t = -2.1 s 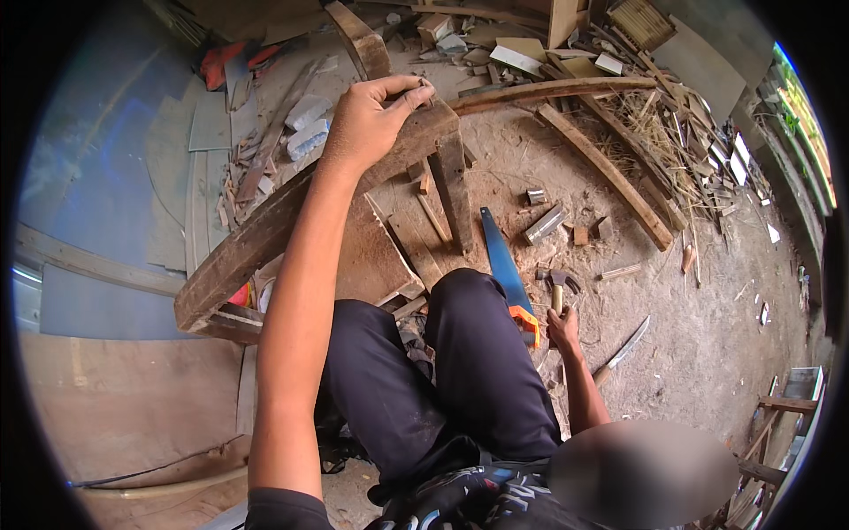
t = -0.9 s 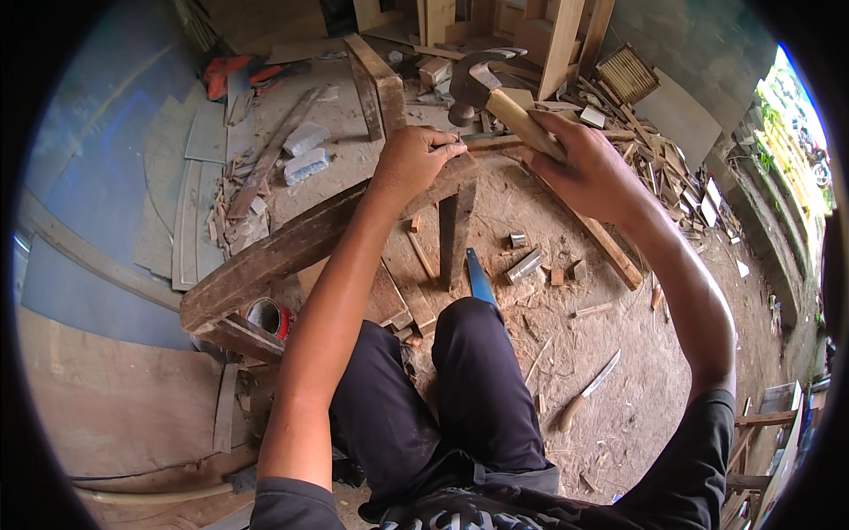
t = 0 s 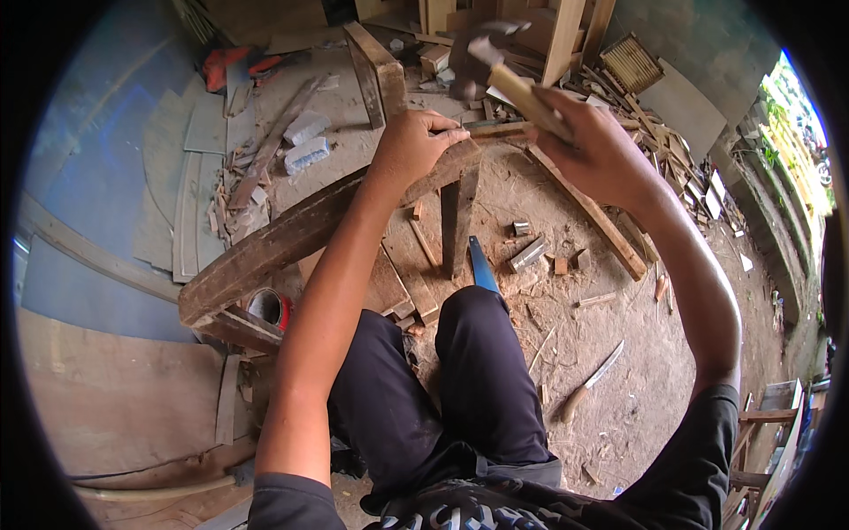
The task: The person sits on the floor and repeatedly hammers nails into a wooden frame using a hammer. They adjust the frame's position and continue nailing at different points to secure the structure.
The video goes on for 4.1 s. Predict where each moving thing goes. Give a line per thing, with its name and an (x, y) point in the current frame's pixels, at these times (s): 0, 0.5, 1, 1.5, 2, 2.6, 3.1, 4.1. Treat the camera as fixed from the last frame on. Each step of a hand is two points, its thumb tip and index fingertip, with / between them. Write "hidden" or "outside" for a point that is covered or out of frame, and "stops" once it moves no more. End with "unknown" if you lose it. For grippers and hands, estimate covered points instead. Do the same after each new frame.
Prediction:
claw hammer with wooden handle: (511, 83) (517, 71) (502, 95) (511, 89) (518, 76) (526, 83) (519, 99) (512, 109)
left hand: (467, 138)/(455, 130) (466, 135)/(454, 129) (469, 139)/(456, 130) (473, 139)/(458, 129) (469, 136)/(456, 126) (469, 139)/(458, 130) (441, 126)/(431, 131) (439, 123)/(427, 134)
right hand: (529, 133)/(531, 98) (546, 122)/(540, 90) (531, 139)/(529, 102) (529, 147)/(531, 111) (537, 132)/(535, 97) (542, 131)/(543, 101) (540, 140)/(540, 106) (535, 145)/(532, 110)

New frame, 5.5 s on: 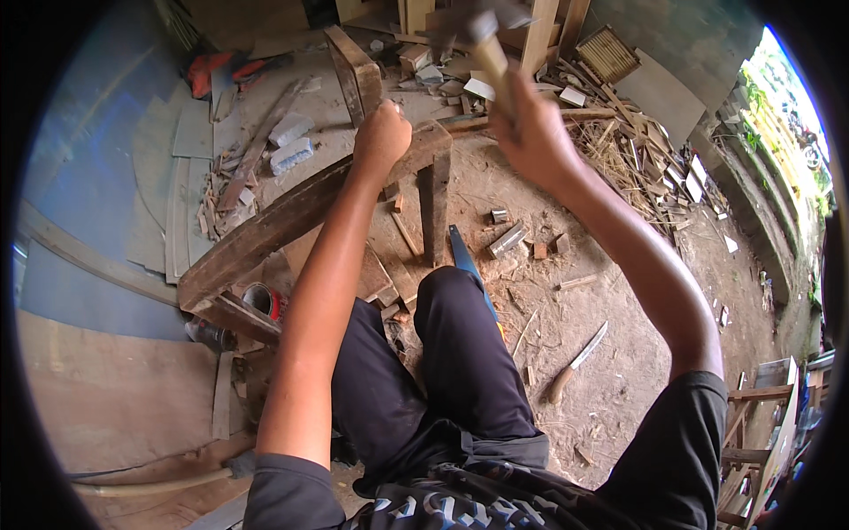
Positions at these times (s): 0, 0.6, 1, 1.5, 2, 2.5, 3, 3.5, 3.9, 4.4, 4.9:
claw hammer with wooden handle: (491, 56) (461, 91) (476, 100) (509, 299) hidden hidden hidden hidden hidden hidden hidden
curved wooden frame with two legs: (308, 205) (302, 210) (291, 206) (288, 205) (288, 205) (288, 205) (288, 205) (288, 205) (288, 205) (288, 205) (287, 215)
small metal nail: hidden hidden hidden hidden hidden hidden hidden (276, 381) (323, 379) (262, 228) (238, 155)
left hand: (399, 113)/(395, 115) (388, 110)/(385, 112) (390, 110)/(385, 102) (329, 281)/(331, 275) (289, 389)/(291, 385) (306, 414)/(305, 411) (320, 407)/(314, 407) (279, 383)/(278, 382) (319, 384)/(323, 378) (300, 351)/(309, 351) (314, 318)/(311, 310)
right hand: (493, 123)/(490, 93) (483, 147)/(478, 117) (479, 134)/(490, 119) (500, 314)/(508, 312) (501, 244)/(511, 237) (361, 374)/(357, 364) (396, 356)/(395, 348) (334, 372)/(330, 358) (336, 387)/(330, 380) (269, 241)/(265, 230) (250, 166)/(252, 153)

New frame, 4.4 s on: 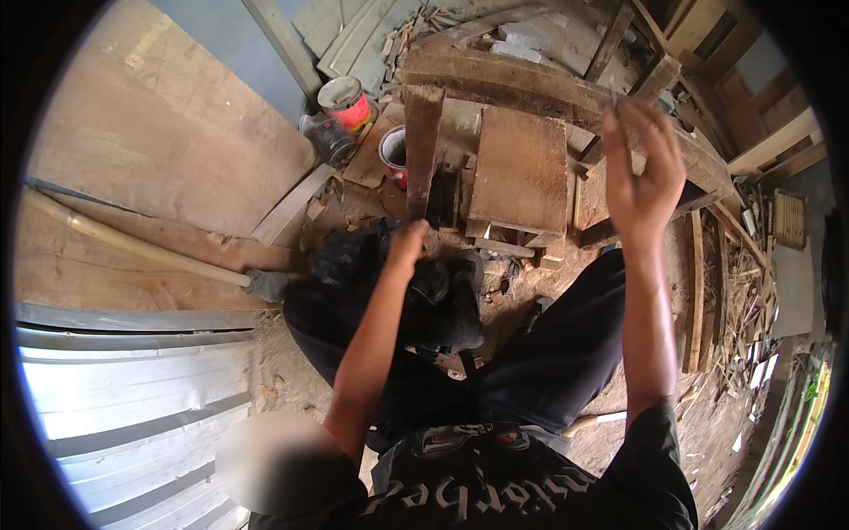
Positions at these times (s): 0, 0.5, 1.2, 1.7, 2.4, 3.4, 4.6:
curved wooden frame with two legs: (581, 101) (569, 104) (564, 96) (567, 104) (572, 106) (561, 115) (573, 117)
small metal nail: (614, 101) (593, 20) (571, 39) (564, 38) (561, 42) (580, 60) (579, 60)
left hand: (424, 220)/(428, 226) (448, 201)/(447, 192) (429, 205)/(399, 178) (444, 205)/(428, 183) (425, 104)/(420, 91) (437, 107)/(416, 75) (491, 134)/(433, 66)
right hand: (610, 118)/(614, 105) (602, 40)/(602, 32) (581, 55)/(582, 45) (580, 57)/(575, 46) (580, 59)/(576, 46) (593, 79)/(589, 67) (596, 82)/(594, 68)

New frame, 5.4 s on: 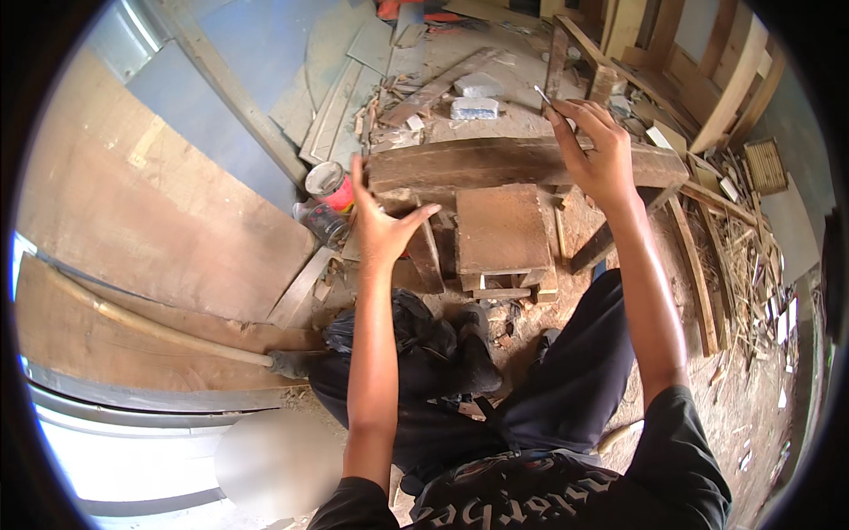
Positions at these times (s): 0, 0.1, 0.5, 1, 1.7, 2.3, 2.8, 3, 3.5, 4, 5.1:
claw hammer with wooden handle: hidden hidden (628, 360) (628, 360) (624, 347) (636, 290) (515, 313) (516, 313) (514, 316) (507, 311) (392, 111)
small metal nail: (543, 95) (570, 115) (578, 275) (615, 325) (401, 225) (371, 144) (375, 143) (378, 142) (377, 140) (381, 146) (382, 145)
left hand: (436, 207)/(358, 156) (440, 210)/(352, 160) (568, 288)/(572, 269) (614, 327)/(620, 323) (416, 226)/(406, 215) (364, 154)/(362, 137) (371, 152)/(364, 147) (377, 147)/(370, 143) (376, 148)/(370, 146) (382, 153)/(373, 149) (387, 155)/(377, 149)
right hand: (557, 119)/(555, 103) (576, 139)/(575, 124) (580, 300)/(585, 285) (621, 359)/(630, 364) (613, 346)/(612, 357) (613, 299)/(618, 292) (506, 332)/(510, 326) (506, 333)/(509, 329) (505, 337)/(508, 331) (506, 332)/(508, 328) (423, 140)/(457, 141)

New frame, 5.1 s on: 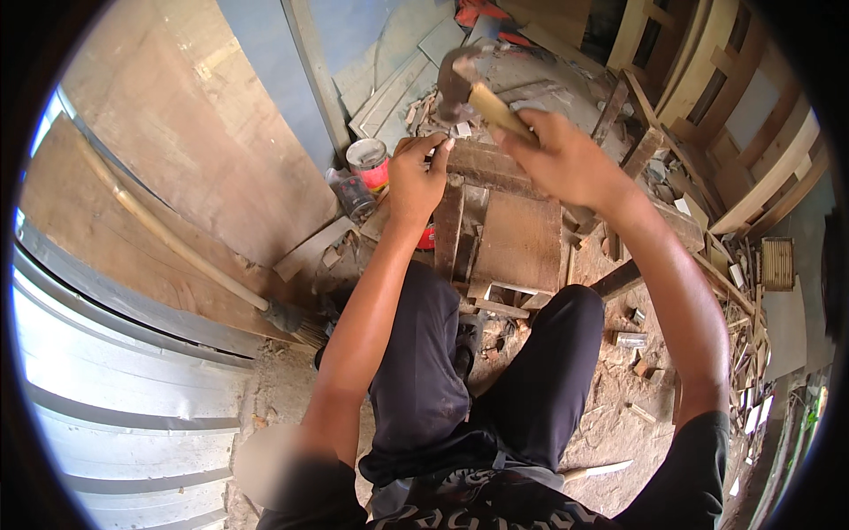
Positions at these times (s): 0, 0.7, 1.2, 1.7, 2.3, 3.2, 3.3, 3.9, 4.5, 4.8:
claw hammer with wooden handle: (487, 105) (488, 106) (486, 117) (482, 87) (569, 167) (490, 95) (484, 116) (492, 99) (497, 107) (488, 120)
right hand: (500, 137)/(522, 150) (500, 146)/(518, 148) (496, 139)/(517, 150) (492, 129)/(510, 135) (554, 198)/(564, 208) (492, 134)/(510, 136) (491, 135)/(510, 136) (497, 132)/(517, 133) (502, 143)/(521, 150) (500, 156)/(520, 158)

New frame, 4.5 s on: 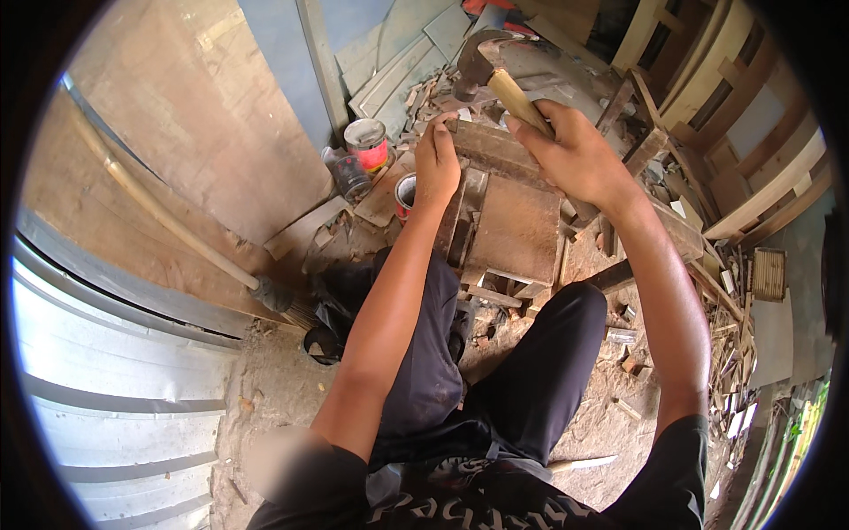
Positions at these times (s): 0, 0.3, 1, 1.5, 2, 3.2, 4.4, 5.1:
claw hammer with wooden handle: (508, 91) (498, 104) (509, 72) (502, 84) (531, 64) (491, 109) (538, 56) (524, 55)
left hand: (440, 125)/(451, 117) (442, 127)/(450, 116) (446, 127)/(452, 127) (441, 127)/(447, 131) (442, 126)/(451, 126) (440, 126)/(452, 129) (433, 126)/(454, 140) (419, 127)/(451, 142)
right hand: (512, 127)/(529, 136) (509, 141)/(527, 145) (508, 111)/(529, 117) (508, 120)/(532, 128) (515, 122)/(532, 127) (508, 133)/(527, 133) (520, 110)/(540, 132) (499, 120)/(522, 137)

